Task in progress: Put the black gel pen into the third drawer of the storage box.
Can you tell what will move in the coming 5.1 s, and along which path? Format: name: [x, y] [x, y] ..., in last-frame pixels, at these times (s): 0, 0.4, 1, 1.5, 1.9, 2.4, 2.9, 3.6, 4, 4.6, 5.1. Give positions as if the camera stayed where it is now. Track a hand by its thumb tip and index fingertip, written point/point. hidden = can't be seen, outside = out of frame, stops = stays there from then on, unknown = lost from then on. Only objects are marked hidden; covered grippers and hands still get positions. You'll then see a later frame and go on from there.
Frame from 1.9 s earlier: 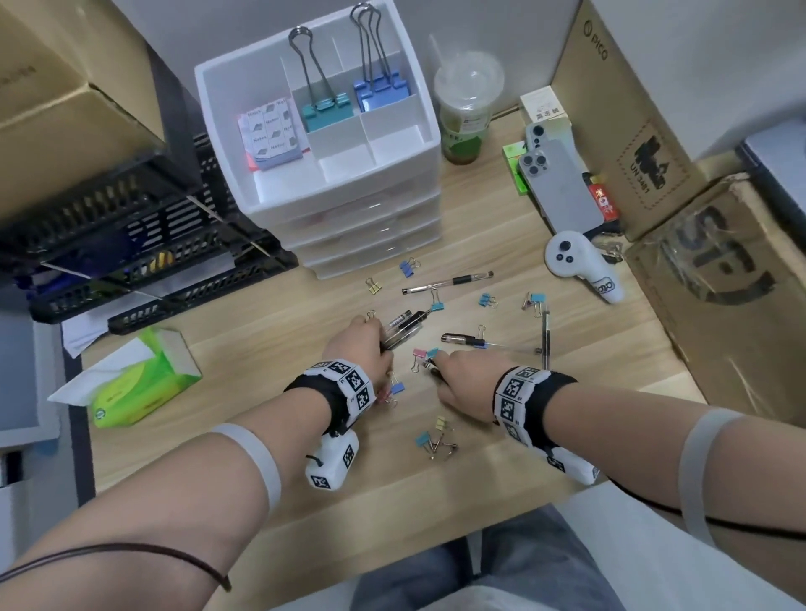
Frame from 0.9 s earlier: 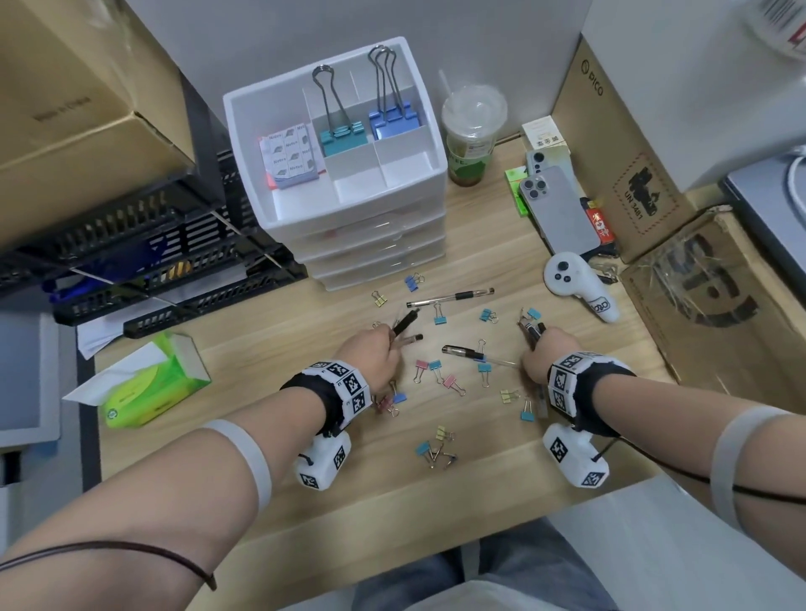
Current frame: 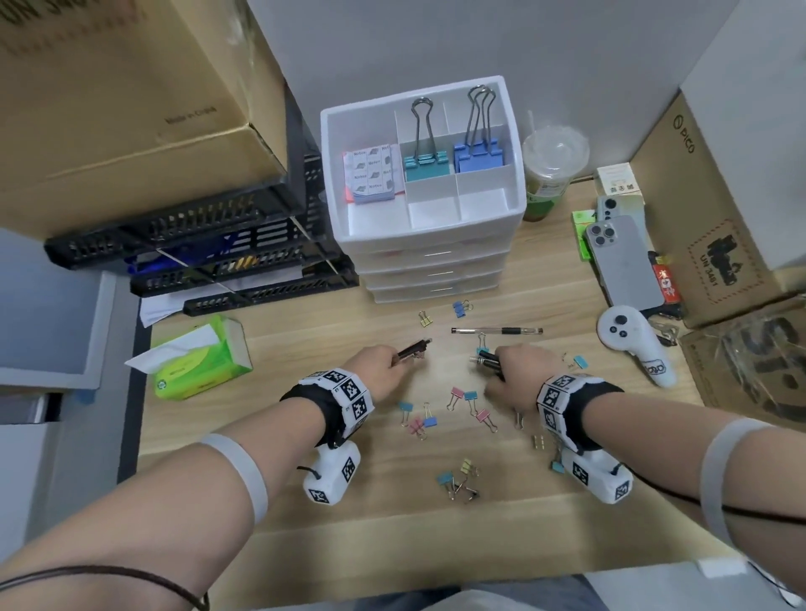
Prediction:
bunch of black gel pens: [490, 362] [477, 318] [467, 323] [463, 348] [461, 358] [470, 356] [479, 316] [442, 299] [436, 298] [467, 372] [553, 271]
few black gel pens: [411, 352] [399, 344] [395, 335] [420, 337] [424, 374] [448, 374] hidden hidden hidden hidden hidden
clear plastic drawer: [436, 254] [436, 254] [436, 254] [436, 254] [436, 254] [436, 254] [436, 254] [436, 254] [436, 257] [437, 292] [437, 292]
left hand: [414, 357]/[395, 376] [410, 347]/[381, 372] [404, 347]/[385, 363] [409, 298]/[422, 363] [426, 315]/[444, 396] [431, 317]/[448, 368] [352, 242]/[337, 255] [350, 223]/[342, 223] [353, 223]/[345, 222] [349, 224]/[345, 251] [347, 225]/[353, 271]
right hand: [495, 375]/[503, 373] [480, 330]/[490, 322] [474, 337]/[481, 335] [437, 337]/[445, 342] [422, 349]/[447, 358] [446, 337]/[453, 350] [467, 298]/[468, 311] [424, 279]/[440, 283] [420, 277]/[434, 281] [442, 351]/[448, 347] [521, 270]/[530, 285]

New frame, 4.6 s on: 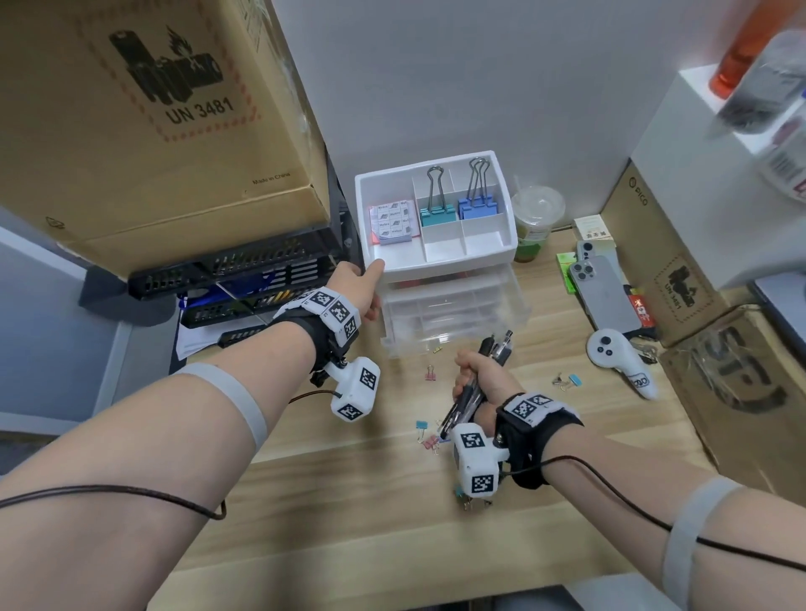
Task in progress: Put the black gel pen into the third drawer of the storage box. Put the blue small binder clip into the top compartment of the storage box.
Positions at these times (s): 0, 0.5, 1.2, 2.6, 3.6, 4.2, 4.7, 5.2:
bunch of black gel pens: [477, 382] [542, 289] [428, 302] hidden hidden hidden hidden hidden
clear plastic drawer: [451, 315] [451, 315] [451, 315] [445, 284] stops
small teal binder clips: hidden hidden hidden [522, 424] hidden [549, 397] [536, 399] [558, 386]
left hand: [379, 259]/[374, 281] [378, 259]/[381, 296] [380, 259]/[373, 281] [375, 258]/[375, 250] [452, 421]/[453, 417] [481, 405]/[478, 406] [479, 376]/[482, 372] [492, 368]/[481, 366]
right hand: [455, 365]/[461, 360] [518, 290]/[526, 301] [432, 317]/[429, 310] [424, 321]/[419, 292] [514, 424]/[532, 421] [546, 405]/[544, 397] [534, 407]/[526, 401] [557, 403]/[550, 398]

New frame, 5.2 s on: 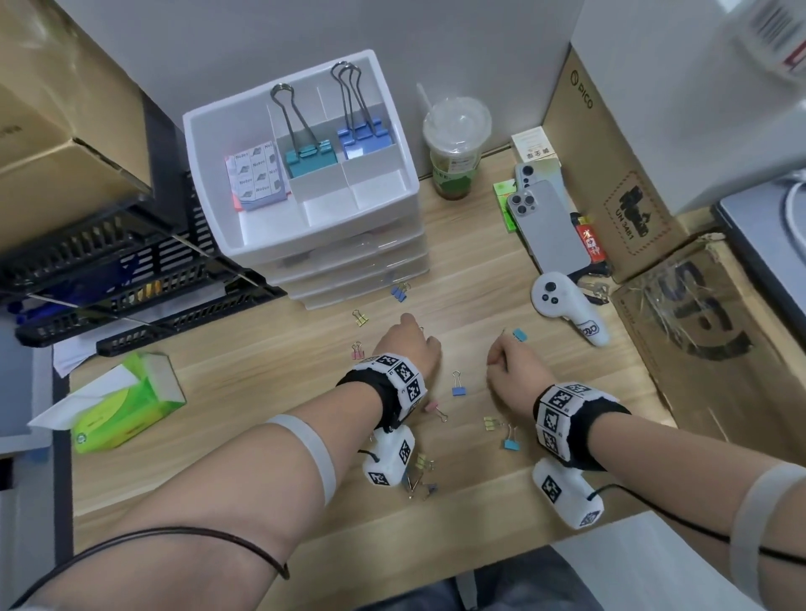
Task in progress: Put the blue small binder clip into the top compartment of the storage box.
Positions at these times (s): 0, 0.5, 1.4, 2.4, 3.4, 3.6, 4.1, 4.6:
small teal binder clips: [495, 354] [519, 336] hidden [487, 407] [519, 417] hidden hidden hidden
left hand: [425, 337]/[414, 334] [416, 344]/[411, 340] [348, 393]/[335, 415] [399, 480]/[412, 470] [380, 446]/[389, 432] [382, 447]/[404, 431] [391, 451]/[395, 440] [372, 439]/[372, 435]
right hand: [499, 367]/[491, 362] [519, 354]/[521, 330] [502, 370]/[519, 354] [480, 380]/[492, 385] [502, 387]/[496, 390] [505, 402]/[519, 406] [494, 447]/[519, 446] [483, 388]/[496, 407]

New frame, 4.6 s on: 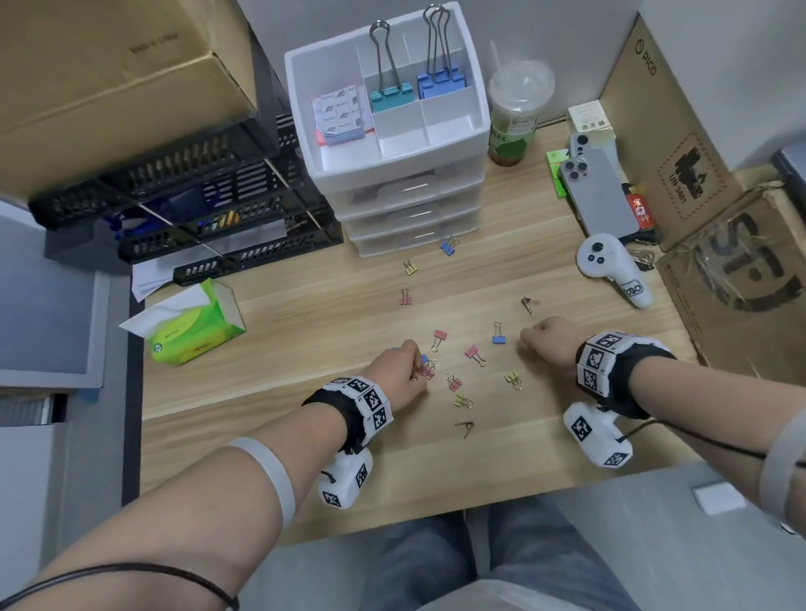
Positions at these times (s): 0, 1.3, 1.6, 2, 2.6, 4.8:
small teal binder clips: hidden [487, 328] [484, 330] [465, 285] hidden hidden
left hand: [416, 373]/[415, 369] [404, 347]/[389, 365] [411, 328]/[397, 346] [473, 278]/[453, 282] [478, 266]/[479, 264] [348, 89]/[370, 44]
right hand: [525, 335]/[537, 351] [474, 316]/[475, 331] [472, 318]/[470, 324] [437, 308]/[433, 308] [452, 233]/[446, 239] [365, 18]/[367, 11]

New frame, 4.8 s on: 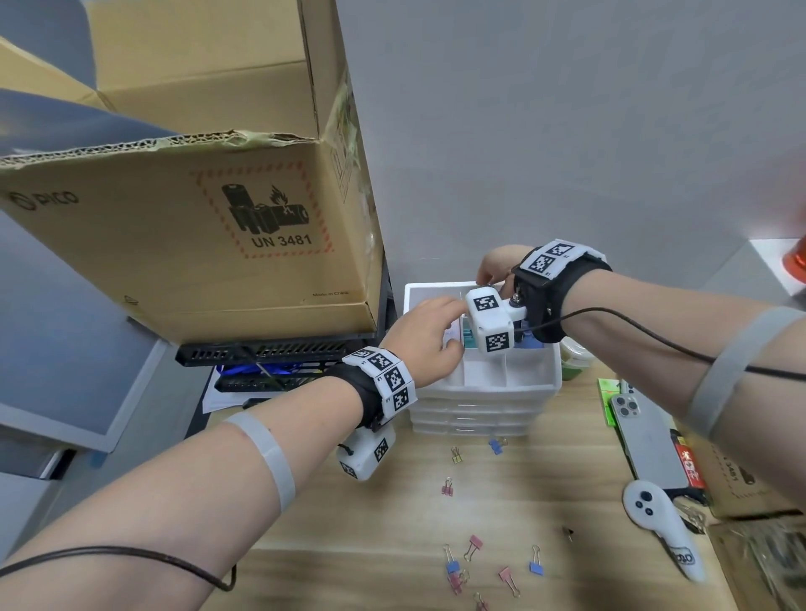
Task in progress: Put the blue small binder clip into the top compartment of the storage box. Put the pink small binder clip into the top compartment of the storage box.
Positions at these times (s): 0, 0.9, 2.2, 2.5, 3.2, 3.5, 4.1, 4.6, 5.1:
small pink binder clips: [474, 546] [474, 546] [474, 547] [475, 549] [478, 604] [482, 583] [491, 542] [539, 520] [582, 526]
left hand: [455, 339]/[478, 311] [404, 477]/[402, 483] [424, 517]/[433, 521] [436, 586]/[452, 568] [466, 594]/[471, 571] [468, 585]/[466, 586] [478, 520]/[477, 527] [536, 514]/[537, 518] [489, 476]/[488, 494]
right hand: [476, 286]/[479, 282] [496, 376]/[496, 381] [484, 545]/[475, 529] [488, 550]/[483, 543] [489, 607]/[492, 596] outside/[493, 598] [491, 543]/[496, 557] [519, 492]/[500, 501] [579, 514]/[583, 521]

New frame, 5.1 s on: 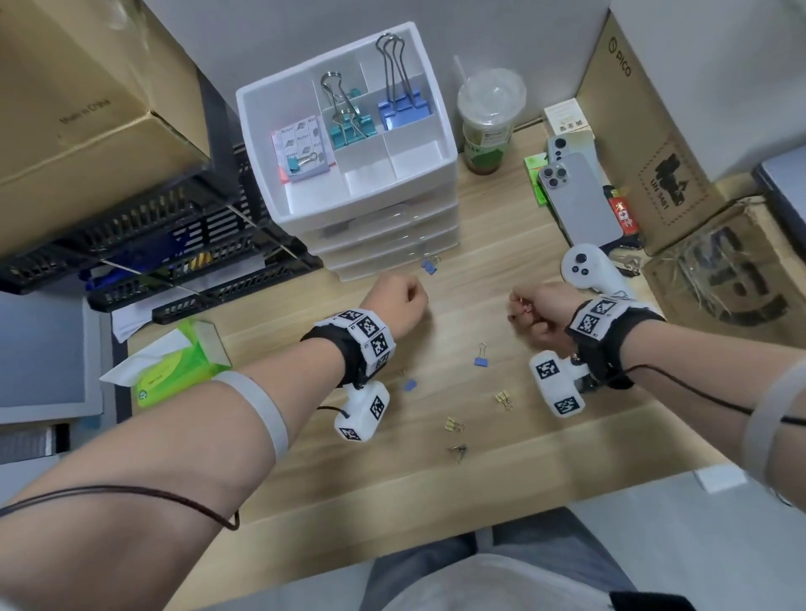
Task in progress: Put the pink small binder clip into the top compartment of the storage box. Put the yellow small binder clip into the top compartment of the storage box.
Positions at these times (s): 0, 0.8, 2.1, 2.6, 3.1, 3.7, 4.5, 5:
small pink binder clips: [519, 306] hidden hidden hidden hidden [377, 85] stops
small blue binder clip: [481, 360] [481, 360] [481, 360] [481, 360] [481, 360] [481, 360] [466, 341] [456, 329]
left hand: [418, 292]/[420, 310] [405, 339]/[408, 350] [273, 177]/[251, 146] [287, 179]/[285, 163] [287, 183]/[290, 169] [313, 237]/[304, 248] [413, 384]/[410, 368] [402, 356]/[400, 355]
right hand: [516, 297]/[518, 300] [491, 321]/[500, 327] outside [371, 6]/[380, 22] [368, 33]/[381, 41] outside [465, 363]/[493, 355] [463, 328]/[456, 323]

